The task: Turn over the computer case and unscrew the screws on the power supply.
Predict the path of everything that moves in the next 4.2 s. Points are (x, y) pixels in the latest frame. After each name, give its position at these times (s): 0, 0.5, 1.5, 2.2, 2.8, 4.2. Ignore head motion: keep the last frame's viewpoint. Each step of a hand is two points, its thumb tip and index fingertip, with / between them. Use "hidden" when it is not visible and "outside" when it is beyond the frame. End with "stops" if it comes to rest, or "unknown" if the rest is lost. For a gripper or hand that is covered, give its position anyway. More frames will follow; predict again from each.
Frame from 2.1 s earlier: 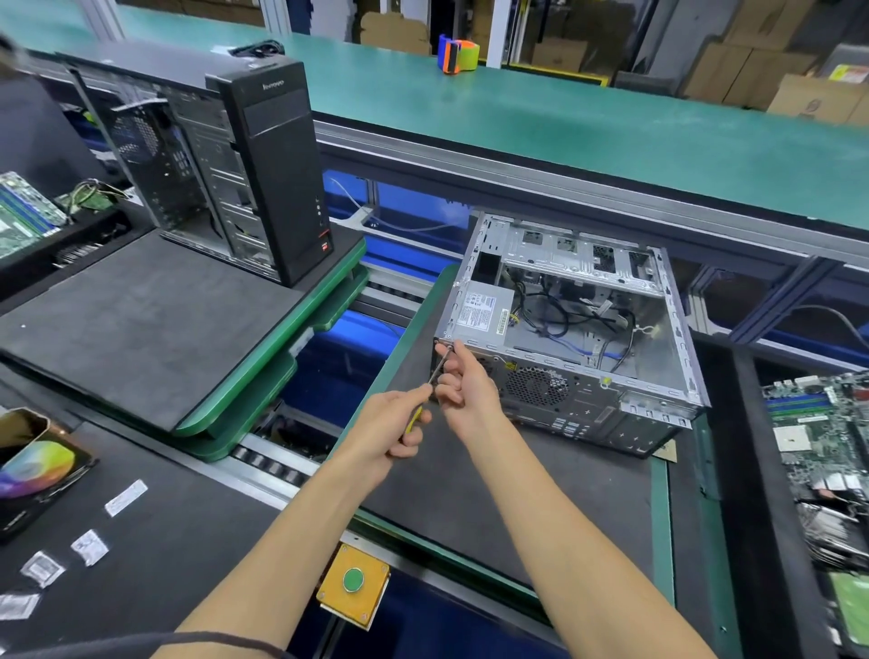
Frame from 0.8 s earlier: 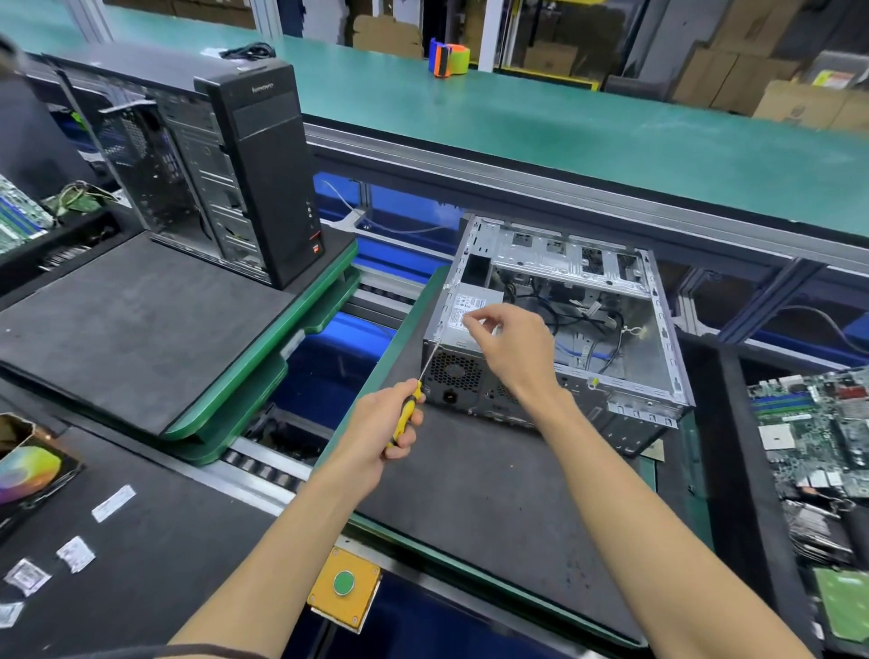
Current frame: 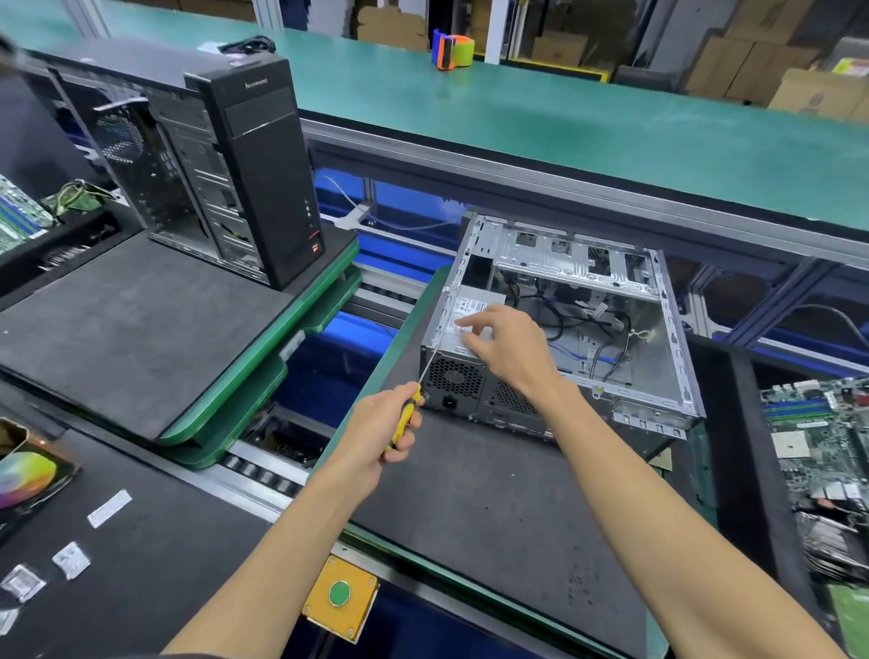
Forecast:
yellow and black screwdriver: (413, 398) (412, 397) (415, 392) (415, 393) (452, 420) (473, 420)
left hand: (416, 388)/(422, 405) (415, 385)/(422, 404) (418, 380)/(426, 398) (419, 381)/(426, 399) (451, 410)/(453, 431) (468, 410)/(481, 443)
right hand: (465, 329)/(457, 324) (472, 331)/(464, 332) (471, 322)/(466, 324) (476, 321)/(463, 317) (502, 342)/(511, 368) (498, 351)/(505, 365)

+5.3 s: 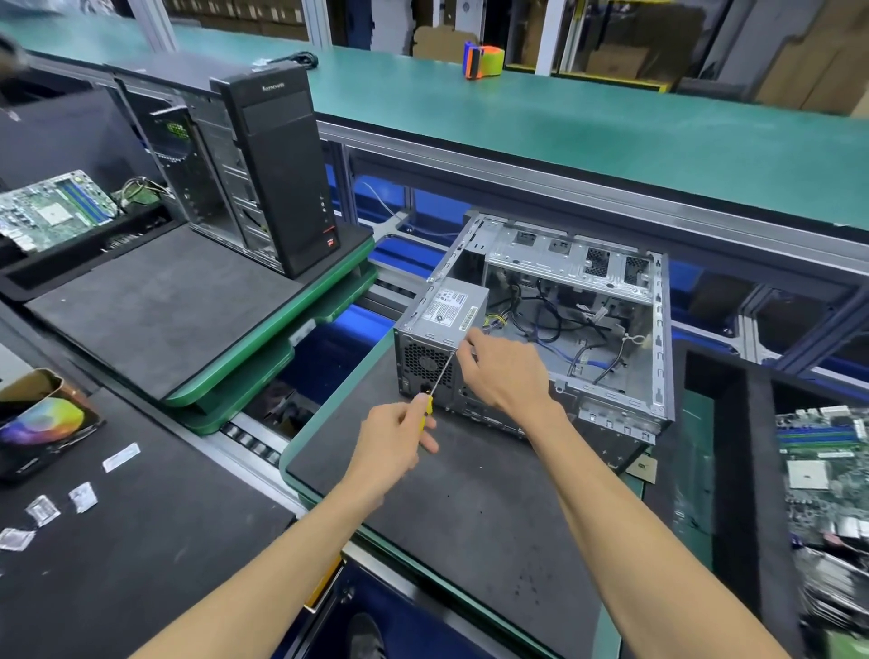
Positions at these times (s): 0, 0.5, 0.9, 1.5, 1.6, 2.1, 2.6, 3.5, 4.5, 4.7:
left hand: (421, 390)/(431, 422) (416, 390)/(427, 419) (422, 391)/(415, 410) (418, 385)/(427, 415) (435, 388)/(418, 408) (433, 392)/(421, 407) (434, 393)/(419, 409) (418, 389)/(427, 413) (415, 391)/(431, 421) (433, 402)/(408, 404)
right hand: (469, 338)/(477, 354) (467, 339)/(476, 354) (467, 340)/(475, 355) (465, 339)/(474, 350) (465, 339)/(476, 341) (466, 337)/(466, 323) stops

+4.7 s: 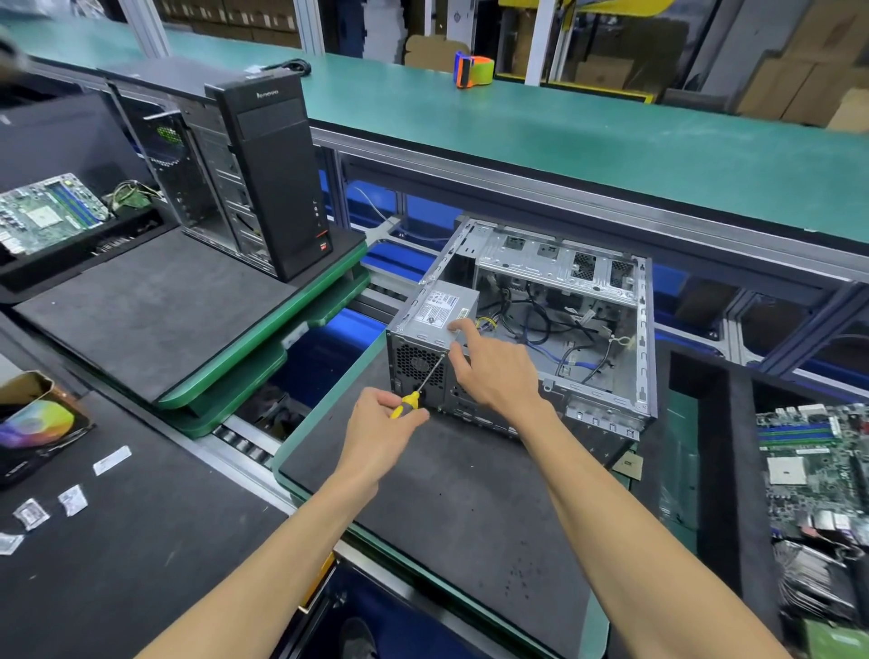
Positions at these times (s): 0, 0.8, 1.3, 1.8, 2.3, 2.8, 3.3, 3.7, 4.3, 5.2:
left hand: (425, 401)/(401, 403) (407, 385)/(410, 413) (418, 396)/(411, 406) (420, 391)/(420, 416) (425, 397)/(419, 414) (432, 406)/(428, 419) (421, 394)/(417, 413) (426, 398)/(421, 415) (414, 388)/(430, 415) (417, 390)/(426, 410)
right hand: (457, 338)/(457, 324) (454, 342)/(450, 329) (446, 356)/(447, 342) (457, 352)/(454, 338) (454, 374)/(438, 374) (442, 359)/(435, 362) stops

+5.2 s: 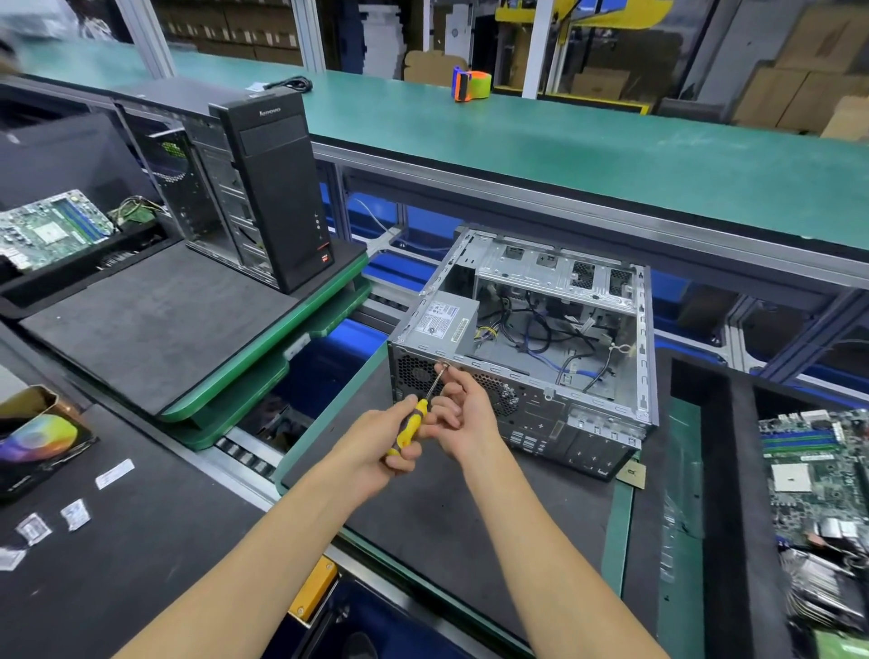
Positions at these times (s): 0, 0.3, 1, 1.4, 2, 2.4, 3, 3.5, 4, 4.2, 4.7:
yellow and black screwdriver: (421, 406) (419, 405) (413, 415) (399, 409) (393, 384) (392, 393) (386, 435) (376, 432) stops
left hand: (418, 400)/(427, 420) (429, 407)/(422, 425) (415, 409)/(420, 431) (402, 401)/(405, 423) (394, 375)/(400, 393) (394, 384)/(401, 402) (387, 435)/(389, 445) (377, 430)/(380, 440) (378, 431)/(393, 438) (392, 439)/(378, 449) (392, 437)/(369, 449)
right hand: (443, 370)/(436, 371) (442, 368)/(436, 370) (441, 369)/(442, 377) (438, 350)/(434, 353) (444, 330)/(435, 332) (455, 324)/(448, 325) (447, 350)/(474, 357) (442, 353)/(477, 370) stops

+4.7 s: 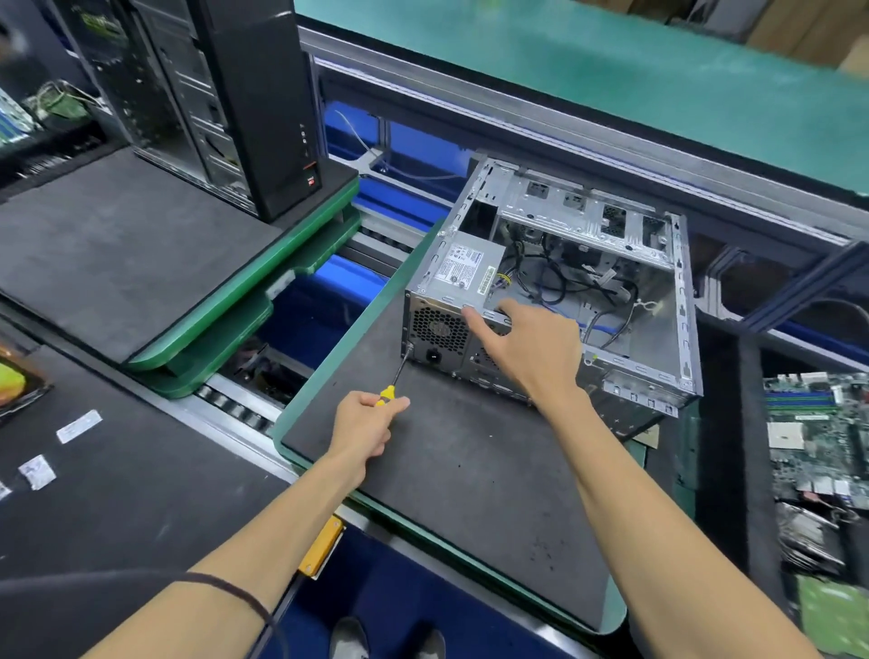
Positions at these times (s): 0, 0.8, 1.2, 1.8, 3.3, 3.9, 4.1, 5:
small silver screw: (410, 348) (409, 349) (407, 348) (409, 347) (411, 347) (410, 348) (411, 348) (415, 365)
left hand: (403, 395)/(380, 407) (372, 385)/(392, 413) (381, 386)/(373, 402) (375, 384)/(393, 412) (369, 378)/(386, 408) (388, 375)/(380, 399) (385, 379)/(379, 396) (393, 405)/(382, 411)
right hand: (468, 307)/(499, 323) (468, 309)/(500, 318) (470, 309)/(502, 316) (471, 307)/(500, 312) (470, 308)/(502, 314) (470, 308)/(499, 310) (469, 308)/(499, 309) (446, 375)/(450, 384)

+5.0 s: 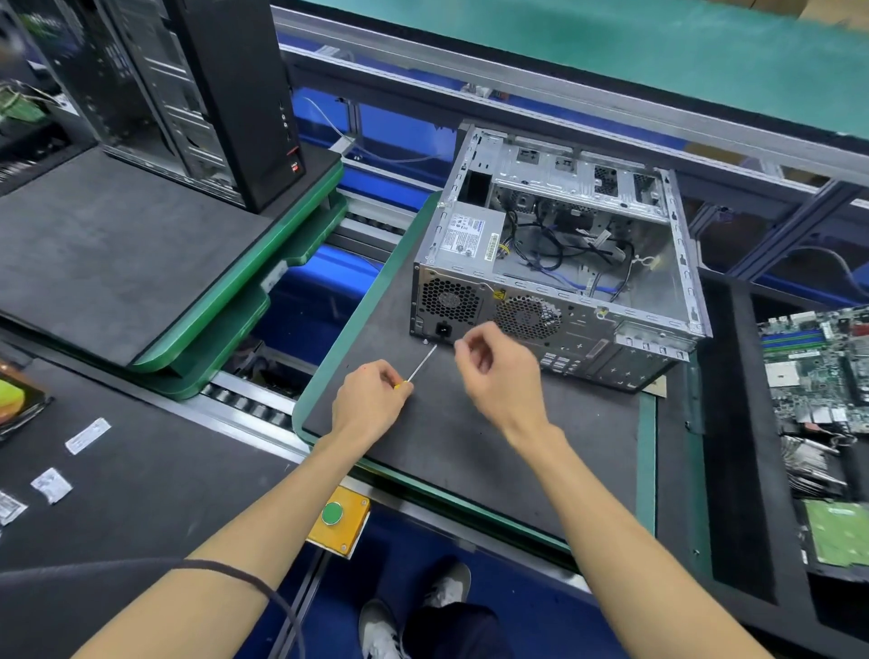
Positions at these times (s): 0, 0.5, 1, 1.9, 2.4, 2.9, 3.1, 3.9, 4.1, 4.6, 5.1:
yellow and black screwdriver: (402, 383) (437, 387) hidden hidden hidden (458, 379) (461, 377) (504, 254) (503, 257) (477, 253) (430, 397)
left hand: (410, 380)/(400, 386) (433, 374)/(432, 378) unknown
right hand: (463, 343)/(467, 351) (435, 362)/(434, 369) unknown

